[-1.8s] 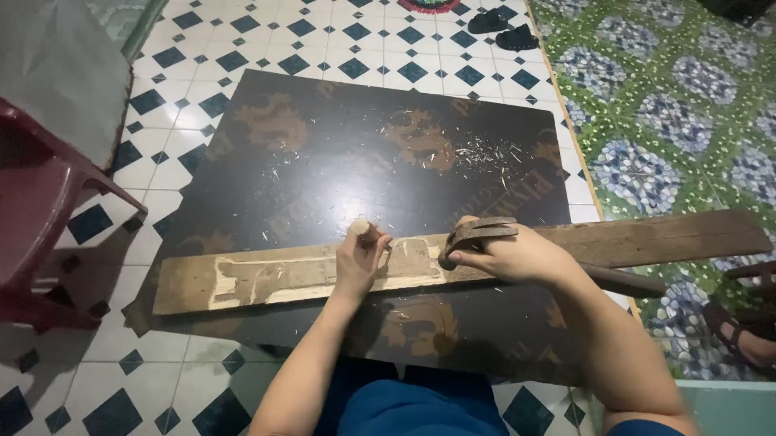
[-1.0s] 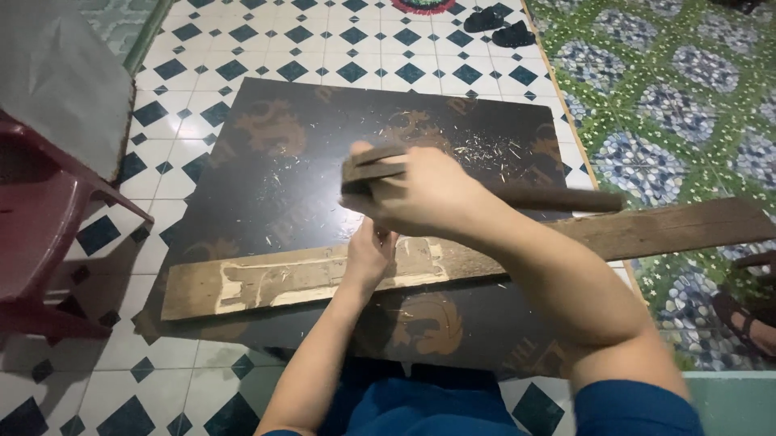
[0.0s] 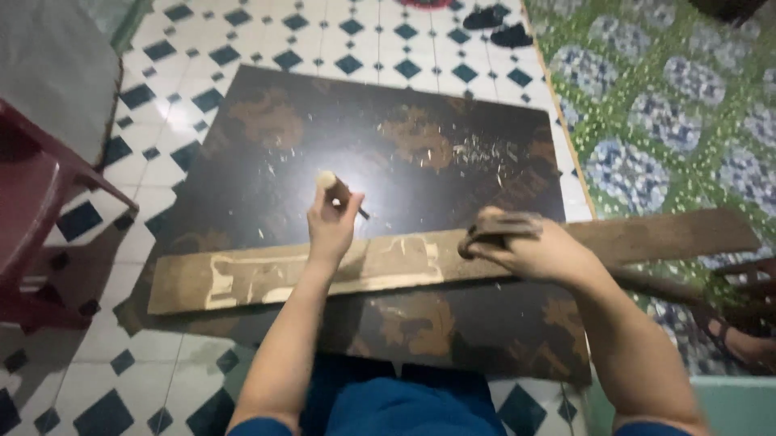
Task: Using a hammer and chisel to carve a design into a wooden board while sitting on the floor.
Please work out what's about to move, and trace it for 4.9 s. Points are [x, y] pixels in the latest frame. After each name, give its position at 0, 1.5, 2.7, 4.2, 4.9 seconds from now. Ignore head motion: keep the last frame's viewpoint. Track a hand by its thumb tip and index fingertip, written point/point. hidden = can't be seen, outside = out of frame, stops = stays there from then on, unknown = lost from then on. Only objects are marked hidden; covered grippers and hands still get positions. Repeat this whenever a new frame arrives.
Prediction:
claw hammer with dark wooden handle: [497, 230] [452, 210] [397, 163] [413, 156] [416, 186]
chisel with light wooden handle: [342, 195] [404, 240] [377, 223] [386, 214] [390, 234]
left hand: [362, 193]/[346, 193] [419, 243]/[414, 243] [399, 228]/[381, 225] [408, 221]/[387, 216] [414, 231]/[397, 229]
right hand: [458, 245]/[479, 233] [432, 234]/[445, 219] [358, 185]/[382, 189] [387, 182]/[413, 188] [384, 208]/[411, 223]

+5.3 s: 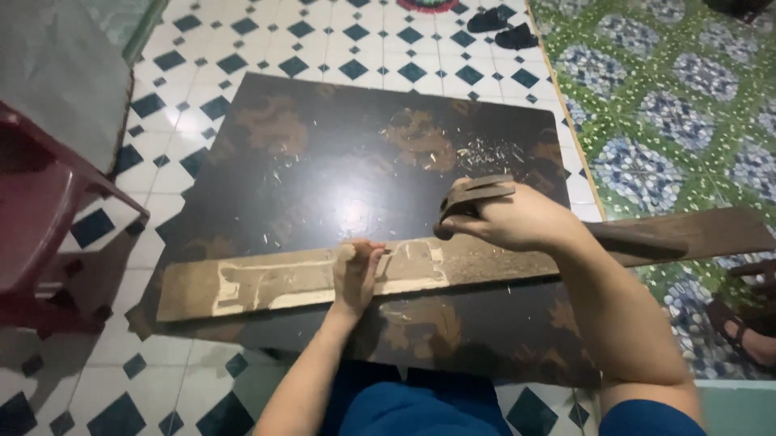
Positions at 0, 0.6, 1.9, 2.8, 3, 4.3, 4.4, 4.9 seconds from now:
claw hammer with dark wooden handle: [470, 197] [441, 201] [481, 252] [378, 369] [378, 364] [434, 353] [418, 357] [351, 374]
chisel with light wooden handle: [361, 253] [377, 250] [360, 259] [380, 289] [381, 291] [355, 285] [353, 283] [363, 293]
left hand: [379, 248]/[359, 229] [401, 248]/[383, 251] [383, 255]/[370, 253] [396, 282]/[381, 279] [398, 285]/[384, 278] [370, 290]/[370, 277] [370, 287]/[368, 279] [379, 293]/[373, 284]
right hand: [435, 221]/[452, 217] [410, 226]/[426, 217] [452, 266]/[465, 252] [369, 368]/[353, 330] [358, 364]/[357, 347] [421, 372]/[409, 330] [415, 380]/[389, 327] [360, 377]/[338, 346]

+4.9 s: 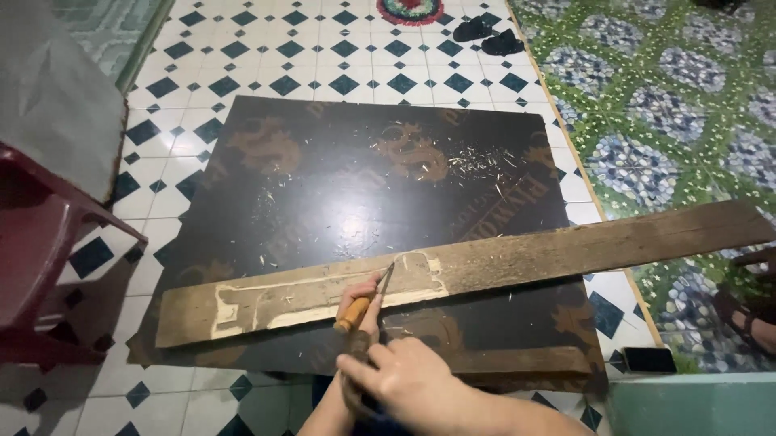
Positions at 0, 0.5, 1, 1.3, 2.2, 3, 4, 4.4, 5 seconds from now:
claw hammer with dark wooden handle: [358, 381] [341, 399] [336, 407] [335, 409] [362, 389] [499, 295] [482, 202] [506, 259] [436, 140]
chisel with light wooden handle: [365, 300] [359, 312] [360, 312] [360, 315] [363, 316] [399, 213] [374, 203] [379, 216] [396, 226]
left hand: [381, 300]/[375, 291] [377, 305]/[370, 298] [375, 309]/[365, 307] [377, 311]/[369, 307] [378, 313]/[371, 307] [412, 220]/[412, 205] [369, 187]/[382, 208] [388, 202]/[390, 224] [416, 224]/[406, 230]
right hand: [367, 384]/[343, 354] [354, 402]/[325, 380] [350, 414]/[320, 395] [347, 415]/[316, 395] [367, 397]/[358, 383] [493, 311]/[464, 277] [475, 219]/[463, 191] [497, 276]/[485, 241] [427, 155]/[413, 122]

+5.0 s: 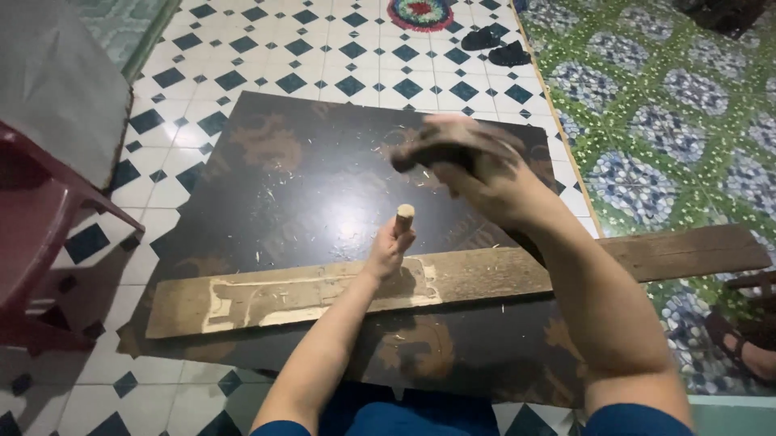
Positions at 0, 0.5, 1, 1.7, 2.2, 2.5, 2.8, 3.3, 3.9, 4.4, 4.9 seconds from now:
claw hammer with dark wooden handle: [446, 150] [427, 190] [492, 310] [497, 299] [427, 184] [407, 152] [387, 172] [387, 163] [398, 178] [405, 180] [411, 178]
chisel with light wooden handle: [401, 231] [402, 229] [346, 249] [369, 245] [379, 234] [381, 236] [382, 233] [378, 230] [385, 236] stops
left hand: [421, 230]/[411, 236] [416, 226]/[414, 234] [353, 237]/[343, 235] [382, 242]/[373, 226] [395, 227]/[388, 216] [401, 232]/[394, 225] [403, 232]/[396, 225] [397, 231]/[388, 226] [408, 234]/[398, 226] stops
right hand: [436, 164]/[424, 132] [413, 208]/[414, 201] [482, 321]/[489, 312] [487, 317]/[480, 291] [402, 197]/[386, 167] [373, 168]/[412, 185] [362, 195]/[399, 199] [343, 179]/[380, 185] [372, 202]/[402, 206] [368, 204]/[392, 195] [390, 197]/[403, 199]

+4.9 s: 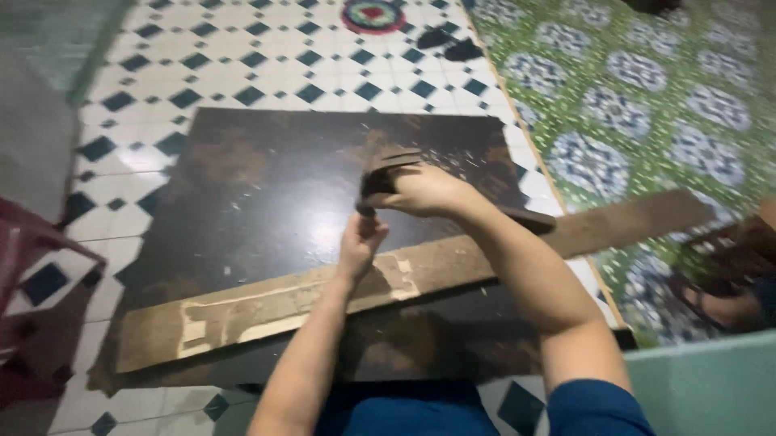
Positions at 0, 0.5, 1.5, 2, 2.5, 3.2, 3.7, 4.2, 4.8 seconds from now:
claw hammer with dark wooden handle: [383, 174] [390, 179] [393, 185] [403, 202] [409, 179] [411, 170] [421, 172] [429, 181] [436, 185]
chisel with light wooden handle: [366, 230] [370, 233] [372, 241] [370, 232] [374, 226] [394, 224] stops
left hand: [392, 227]/[380, 223] [397, 230]/[382, 231] [400, 224]/[387, 231] [389, 230]/[384, 214] [396, 222]/[386, 217] [414, 227]/[404, 213] [414, 222]/[404, 213] [413, 227]/[405, 218] [412, 226]/[403, 219]
right hand: [364, 196]/[378, 197] [364, 199]/[383, 195] [370, 201]/[386, 200] [390, 221]/[389, 212] [384, 200]/[393, 188] [374, 191]/[391, 188] [393, 191]/[413, 184] [397, 197]/[414, 174] [395, 202]/[415, 189]

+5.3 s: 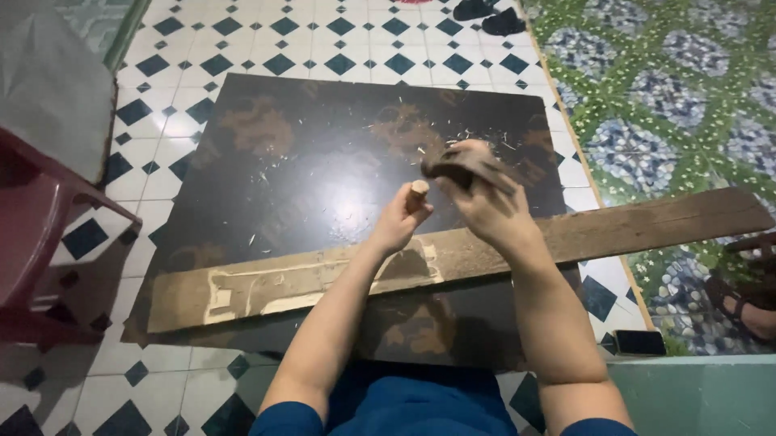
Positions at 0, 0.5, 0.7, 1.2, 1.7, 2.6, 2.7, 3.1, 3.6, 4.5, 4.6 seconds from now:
claw hammer with dark wooden handle: [467, 170] [478, 190] [477, 199] [461, 169] [441, 120] [500, 228] [498, 229] [485, 228] [472, 172] [466, 185] [488, 197]
chisel with light wooden handle: [413, 206] [369, 188] [378, 209] [396, 212] [403, 208] [404, 213] [404, 212] [404, 211] [412, 213] [408, 211] [383, 205]
left hand: [435, 209]/[427, 199] [368, 172]/[380, 173] [368, 191]/[386, 191] [402, 194]/[410, 196] [429, 211]/[417, 202] [396, 191]/[419, 200] [394, 187]/[419, 198] [395, 190]/[419, 199] [409, 196]/[430, 206] [415, 204]/[422, 195] [389, 194]/[385, 183]
right hand: [433, 179]/[439, 171] [453, 211]/[457, 200] [453, 217]/[456, 206] [430, 189]/[433, 140] [403, 141]/[432, 142] [480, 245]/[479, 221] [478, 245]/[476, 222] [464, 245]/[465, 222] [448, 185]/[453, 163] [437, 201]/[441, 189] [462, 216]/[461, 191]

